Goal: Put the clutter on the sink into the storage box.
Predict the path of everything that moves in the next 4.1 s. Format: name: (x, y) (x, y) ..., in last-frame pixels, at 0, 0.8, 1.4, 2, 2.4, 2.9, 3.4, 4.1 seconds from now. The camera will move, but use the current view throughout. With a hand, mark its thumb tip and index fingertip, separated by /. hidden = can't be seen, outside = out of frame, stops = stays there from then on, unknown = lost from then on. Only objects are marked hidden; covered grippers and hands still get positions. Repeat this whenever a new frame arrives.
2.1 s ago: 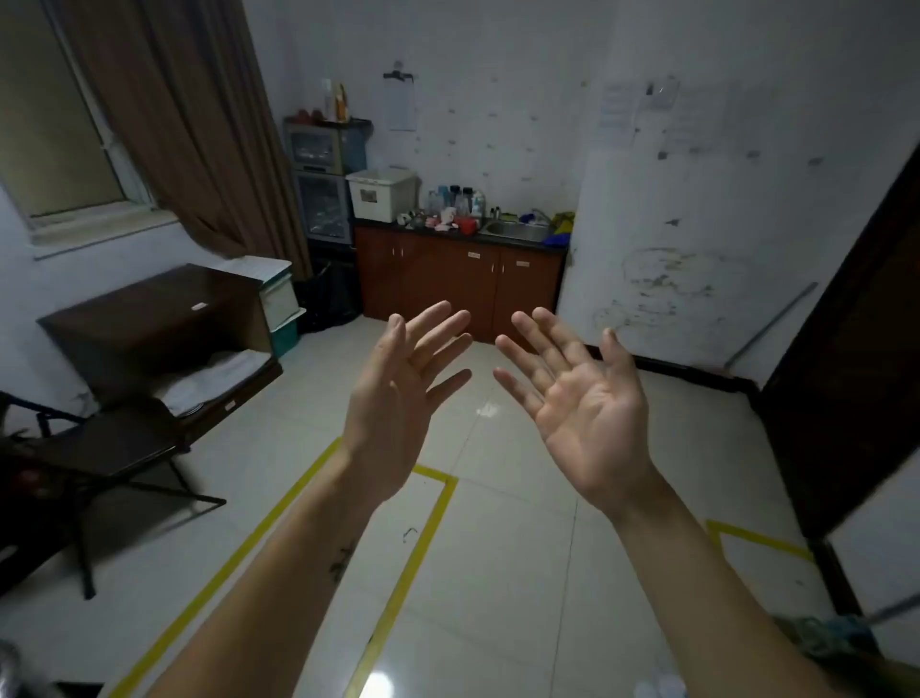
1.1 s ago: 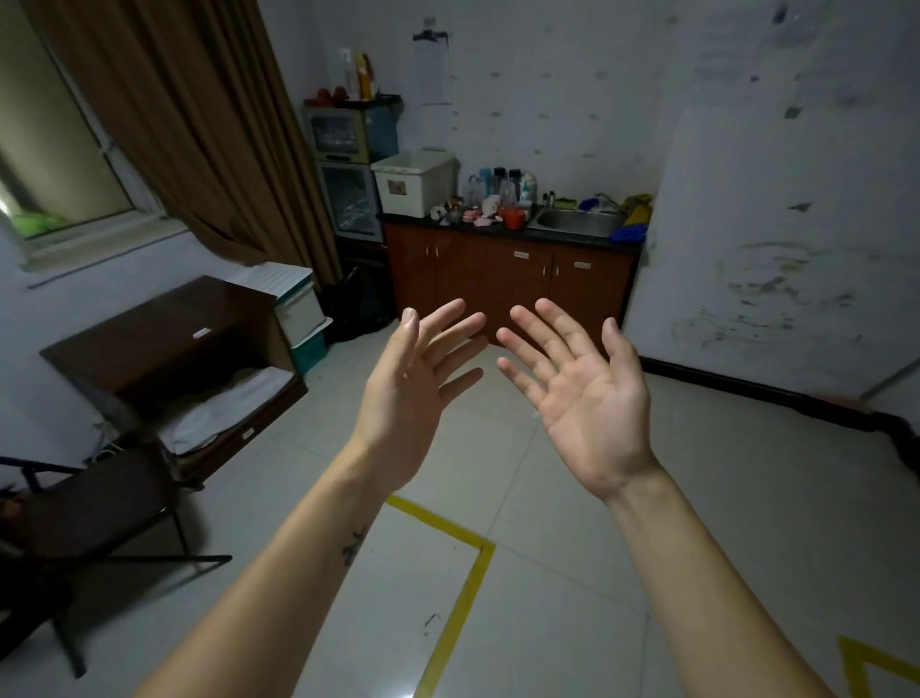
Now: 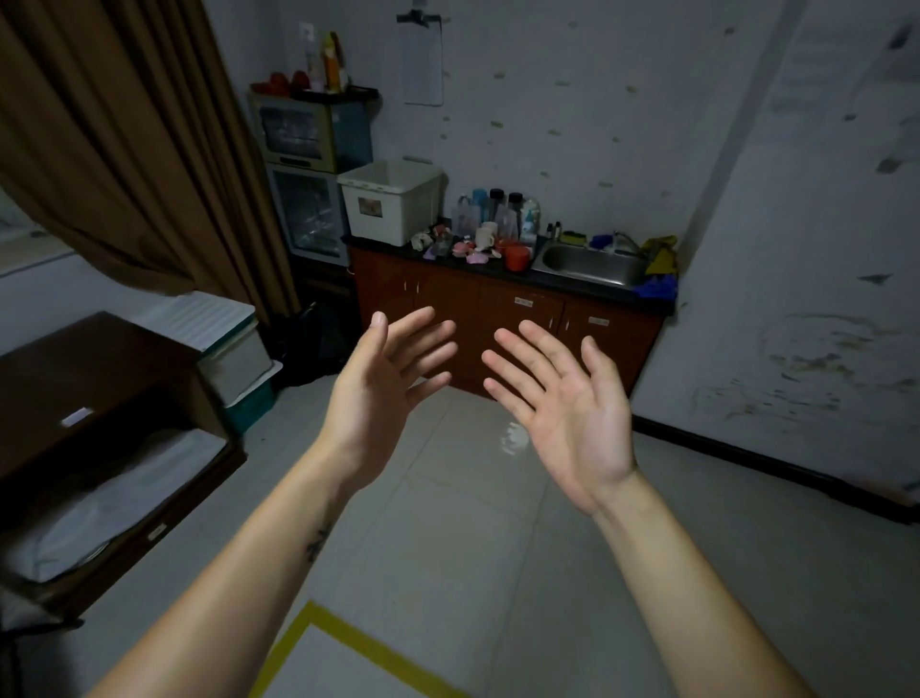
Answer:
left hand: (387, 317)/(436, 314) (411, 216)/(434, 223) (440, 190)/(455, 197) (437, 173)/(451, 179) (423, 168)/(437, 173) (440, 181)/(449, 188) (463, 215)/(468, 224) (467, 235)/(472, 241)
right hand: (577, 340)/(516, 327) (505, 222)/(477, 223) (509, 190)/(486, 193) (484, 179)/(469, 184) (466, 171)/(458, 181) (483, 199)/(475, 204) (486, 225)/(482, 227) (477, 252)/(483, 254)

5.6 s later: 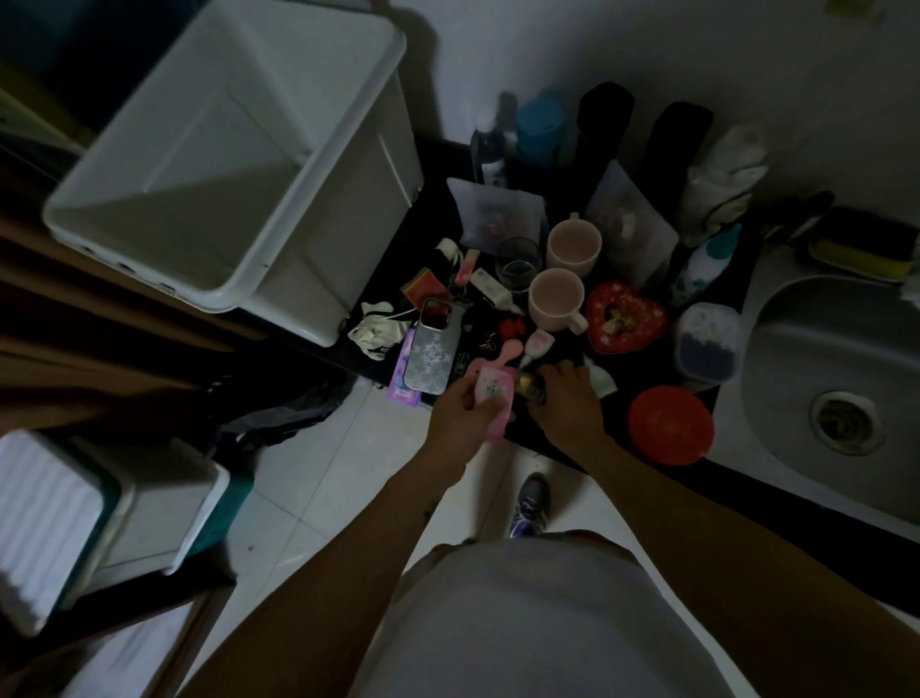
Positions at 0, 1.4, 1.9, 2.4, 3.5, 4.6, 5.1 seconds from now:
pink packet: (493, 393) (491, 362) (463, 365) (416, 294) (216, 90) (287, 140) (321, 155)
yellow tube: (529, 384) (527, 377) (497, 375) (443, 317) (259, 109) (306, 153) (345, 162)
small white and green tube: (599, 379) hidden hidden (488, 323) (287, 122) hidden hidden
left hand: (502, 401)/(493, 381) (519, 379)/(503, 363) (486, 379)/(474, 360) (433, 305)/(424, 286) (232, 90)/(239, 88) (279, 132)/(296, 149) unknown
right hand: (537, 411)/(545, 388) (574, 390)/(568, 372) (562, 397)/(554, 380) (472, 311)/(469, 300) (246, 99)/(263, 106) (301, 145)/(308, 148) unknown

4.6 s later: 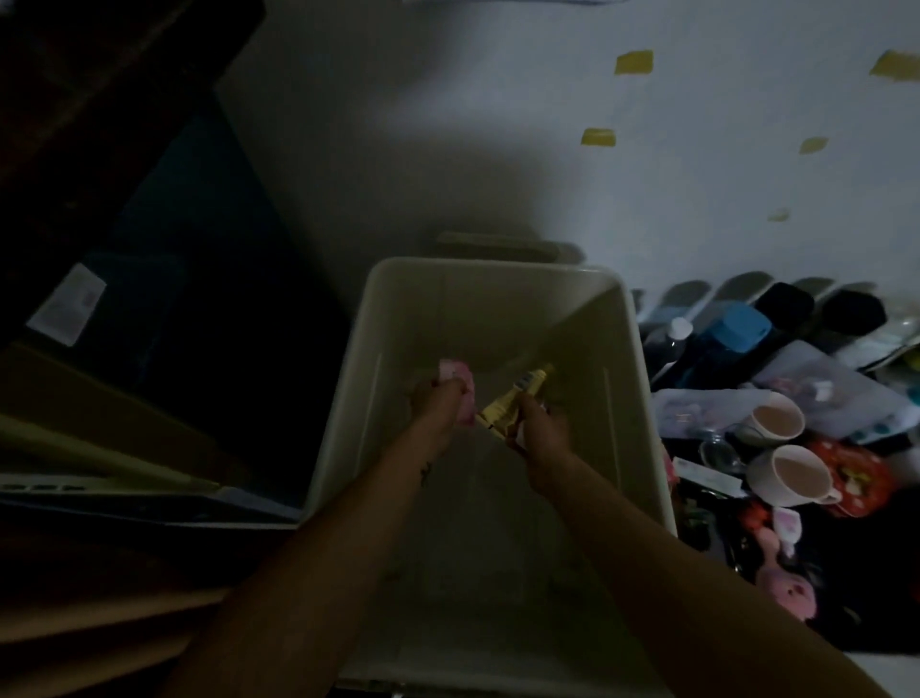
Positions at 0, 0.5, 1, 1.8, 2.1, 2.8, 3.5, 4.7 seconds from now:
yellow tube: (513, 402) (518, 389) (522, 379) stops
small white and green tube: hidden hidden (513, 417) (462, 381) (431, 369) (423, 371) stops

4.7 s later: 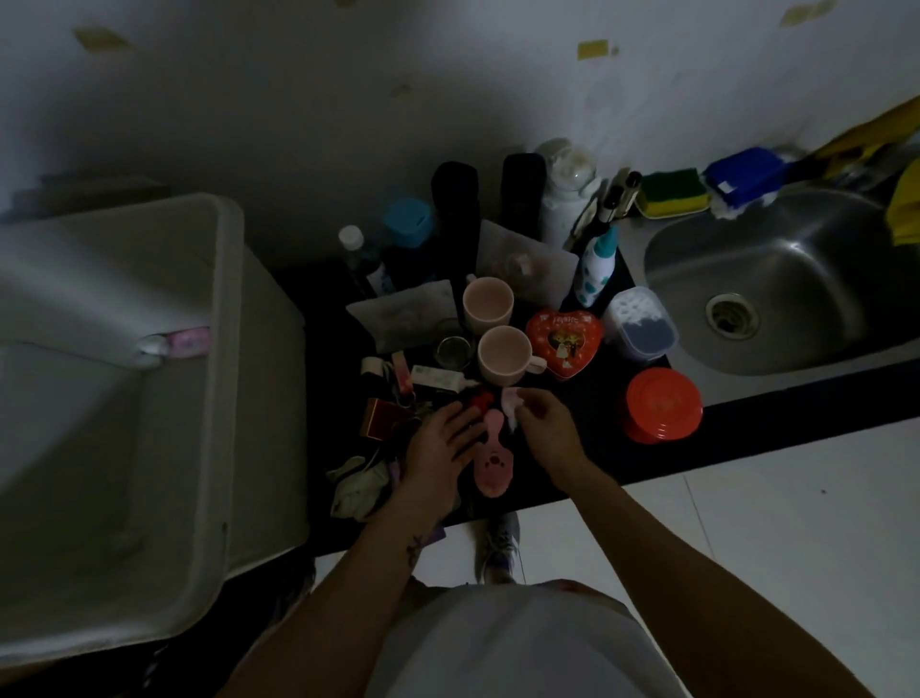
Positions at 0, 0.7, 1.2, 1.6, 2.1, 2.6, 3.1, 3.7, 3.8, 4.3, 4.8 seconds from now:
small white and pink tube: (510, 403) (502, 397) (454, 415) (429, 432) (423, 437) (416, 438) (413, 410) (387, 362) (383, 366) (371, 402) (371, 425)
small white tube: hidden hidden hidden hidden (454, 385) (444, 383) (431, 362) (369, 333) (362, 340) (339, 375) (344, 398)
left hand: (450, 410)/(461, 407) (447, 403)/(453, 399) (442, 410)/(444, 406) (422, 426)/(421, 420) (419, 430)/(416, 422) (414, 434)/(411, 424) (403, 406)/(399, 400) (370, 358)/(379, 349) (354, 343)/(371, 345) (332, 376)/(340, 376) (331, 399)/(354, 398)
right hand: (517, 404)/(512, 400) (500, 397)/(511, 390) (485, 397)/(473, 389) (474, 407)/(456, 397) (476, 400)/(473, 402) (473, 404)/(467, 392) (454, 369)/(453, 364) (401, 346)/(397, 338) (394, 352)/(390, 343) (432, 423)/(426, 406) (431, 416)/(425, 413)

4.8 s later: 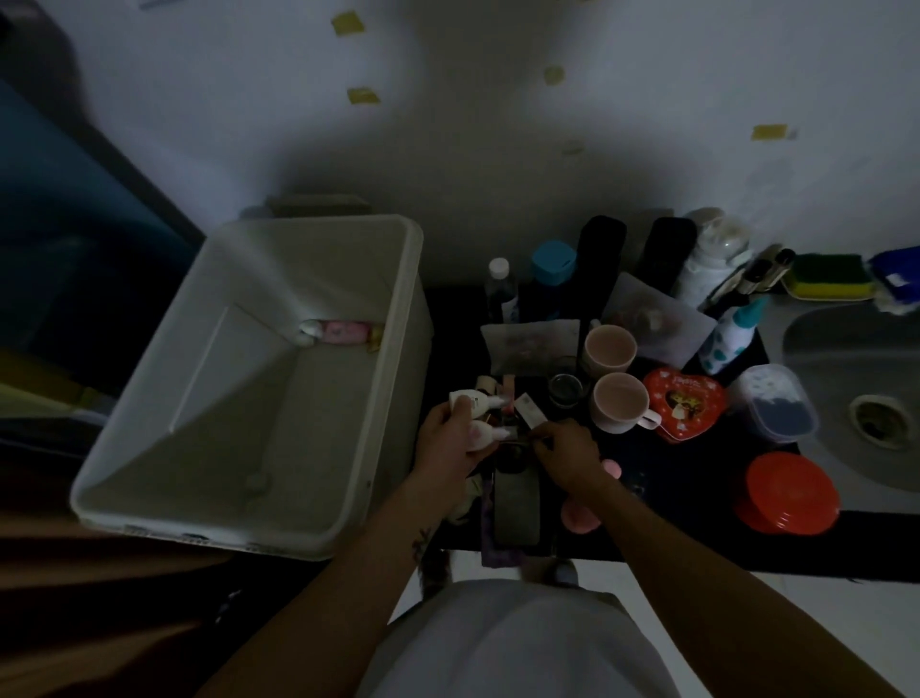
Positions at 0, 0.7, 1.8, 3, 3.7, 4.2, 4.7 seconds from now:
small white and pink tube: (484, 435) (495, 368) (301, 365) hidden (339, 352) (366, 324) (371, 327)
small white tube: (473, 403) (484, 332) (281, 336) (317, 354) (311, 355) stops
slim white box: (532, 413) (548, 351) (323, 324) (361, 355) (355, 344) stops
left hand: (464, 400)/(480, 405) (477, 331)/(494, 340) (263, 335)/(285, 337) (304, 349)/(310, 352) (323, 344)/(319, 340) (326, 344)/(335, 343) (305, 348)/(319, 345)
right hand: (536, 442)/(528, 438) (577, 376)/(569, 368) (317, 328)/(300, 326) (360, 357)/(358, 351) (338, 343)/(331, 347) (345, 320)/(348, 325) (333, 350)/(345, 344)

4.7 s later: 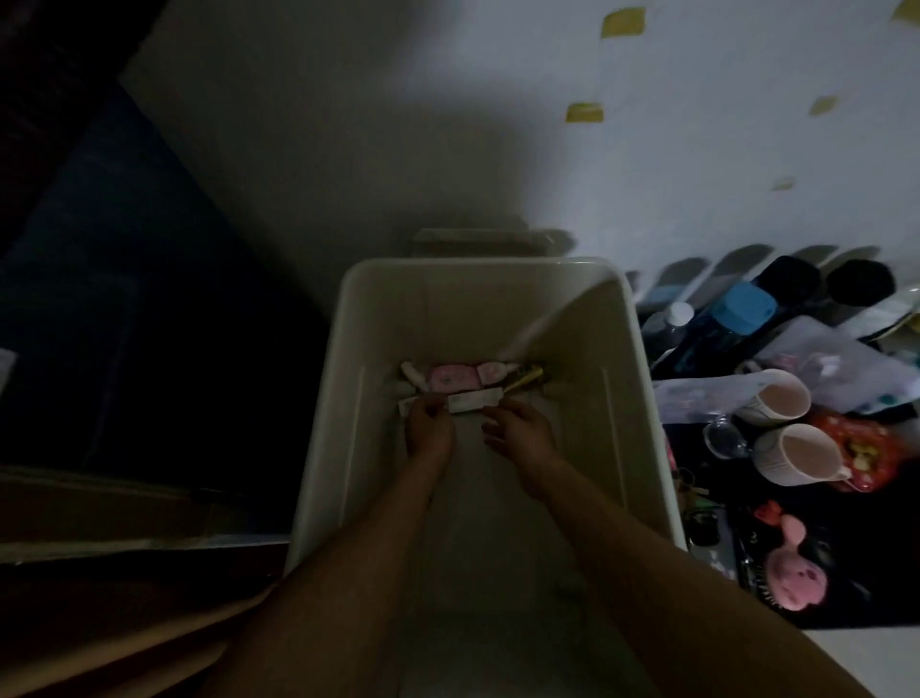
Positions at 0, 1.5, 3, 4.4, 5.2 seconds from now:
pink hairbrush: (793, 571) (793, 571) (840, 569) (746, 558) (855, 446)
black-handled scissors: hidden hidden (799, 548) (786, 566) (897, 405)
left hand: (440, 408)/(449, 401) (808, 412)/(825, 398) (788, 566)/(775, 553) (759, 549)/(740, 540) (868, 431)/(847, 421)
right hand: (492, 414)/(494, 403) (909, 446)/(886, 422) (836, 589)/(840, 568) (782, 573)/(775, 561) (914, 458)/(884, 464)

